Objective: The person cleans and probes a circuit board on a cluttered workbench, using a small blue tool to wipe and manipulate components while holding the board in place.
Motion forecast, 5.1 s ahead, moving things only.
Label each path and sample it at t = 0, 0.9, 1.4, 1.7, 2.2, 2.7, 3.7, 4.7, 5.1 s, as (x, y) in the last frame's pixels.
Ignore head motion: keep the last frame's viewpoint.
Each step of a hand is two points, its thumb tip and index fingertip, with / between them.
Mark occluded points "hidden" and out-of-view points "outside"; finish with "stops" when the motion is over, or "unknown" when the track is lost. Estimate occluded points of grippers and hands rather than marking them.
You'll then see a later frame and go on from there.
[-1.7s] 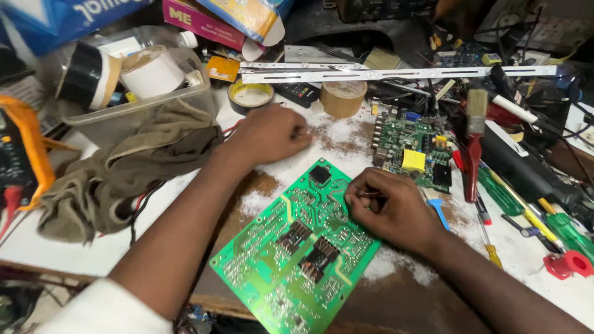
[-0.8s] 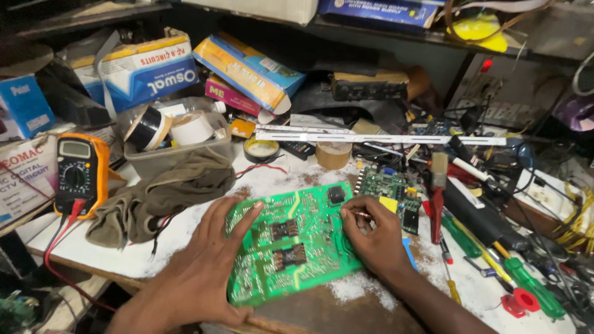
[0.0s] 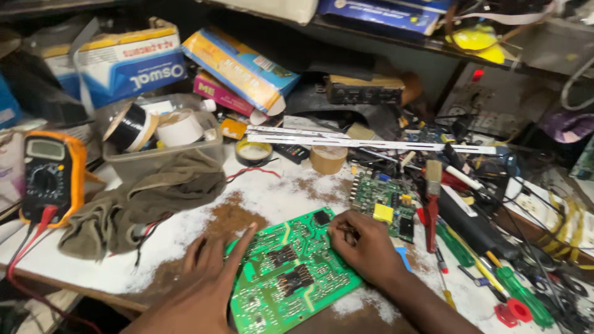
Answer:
large green circuit board: (290, 271) (296, 261) stops
thin copper-wrapped probe tool: (345, 231) (344, 213) (351, 215) (348, 216) (350, 219) stops
left hand: outside/(237, 233) (322, 182)/(319, 179) (321, 180)/(310, 178) (317, 185)/(297, 180) stops
right hand: (334, 234)/(335, 228) (332, 222)/(333, 217) (332, 225)/(337, 221) (331, 225)/(336, 221) (332, 229)/(337, 225) (333, 228)/(338, 224) (334, 228)/(339, 223) (338, 230)/(340, 224) (333, 233)/(338, 227)

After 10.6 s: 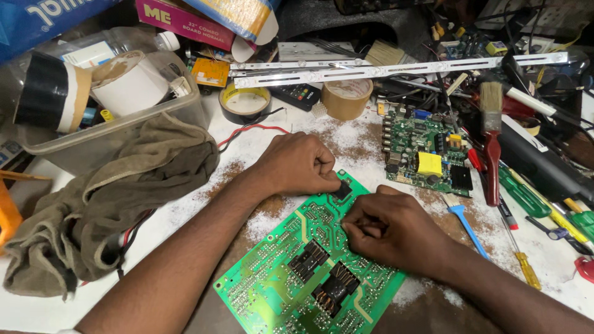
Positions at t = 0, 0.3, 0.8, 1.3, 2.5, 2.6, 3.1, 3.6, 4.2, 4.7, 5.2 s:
right hand: (349, 234)/(354, 230) (351, 230)/(355, 226) (348, 235)/(353, 231) (351, 233)/(355, 230) (356, 224)/(357, 219) (353, 231)/(357, 225) (356, 229)/(360, 224) stops

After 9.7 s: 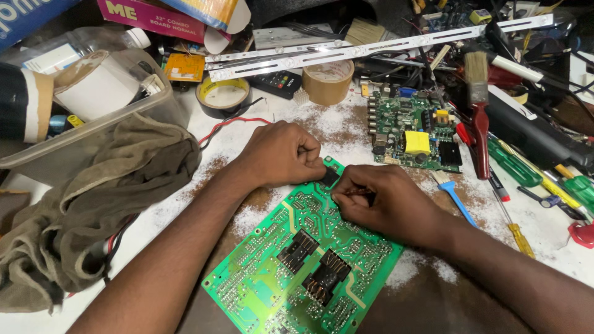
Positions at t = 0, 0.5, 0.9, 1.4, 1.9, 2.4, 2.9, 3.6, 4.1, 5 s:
large green circuit board: (303, 253) (304, 253) (304, 253) (304, 253) (305, 254) (314, 258) (306, 258) (313, 253) stops
small blue brush: (456, 199) (456, 199) (456, 199) (456, 199) (456, 199) (456, 199) (456, 199) (475, 226) (486, 242) (392, 194)
thin copper-wrapped probe tool: (356, 192) (356, 193) (357, 194) (357, 197) (369, 187) (376, 188) (360, 184) (392, 195) (413, 203) (413, 203)
left hand: (318, 171)/(296, 169) (318, 171)/(295, 169) (319, 171)/(297, 169) (319, 173)/(295, 169) (321, 172)/(299, 171) (319, 180)/(306, 184) (299, 197)/(304, 192) (309, 192)/(316, 189) stops
right hand: (340, 204)/(346, 200) (343, 206)/(347, 200) (343, 207)/(345, 203) (342, 210)/(344, 205) (351, 205)/(353, 203) (359, 202)/(356, 194) (341, 193)/(345, 191) (381, 184)/(388, 180) (454, 213)/(456, 201) (375, 201)/(353, 194)

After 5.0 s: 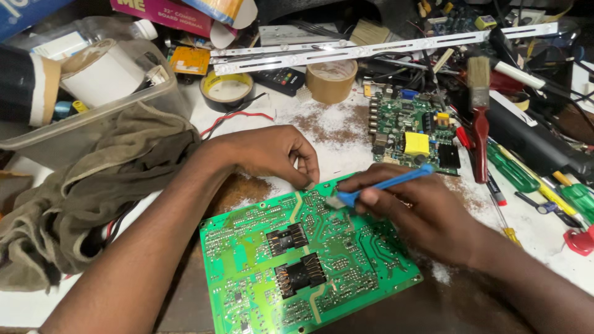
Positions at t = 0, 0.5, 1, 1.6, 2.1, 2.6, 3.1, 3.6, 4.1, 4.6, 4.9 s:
small blue brush: (382, 185) (360, 186) (366, 185) (437, 144) (429, 167) (403, 160) stops
thin copper-wrapped probe tool: (407, 205) (407, 205) (407, 205) (407, 205) (407, 205) (393, 199) (372, 201) (353, 208) (371, 207) (347, 200) (361, 181)
left hand: (301, 191)/(308, 185) (301, 191)/(309, 185) (300, 190)/(309, 184) (302, 190)/(309, 186) (301, 192)/(307, 186) (299, 191)/(306, 185) (300, 191)/(306, 187) (299, 191)/(306, 185) (316, 192)/(301, 187) (307, 189)/(291, 185) (296, 192)/(283, 187)
right hand: (368, 199)/(347, 192) (354, 199)/(348, 192) (356, 201)/(348, 196) (435, 153)/(462, 165) (434, 166)/(451, 165) (397, 212)/(409, 201) (362, 212)/(361, 200) (350, 219)/(341, 202) (350, 217)/(347, 204) (338, 207)/(341, 200) (346, 189)/(345, 182)

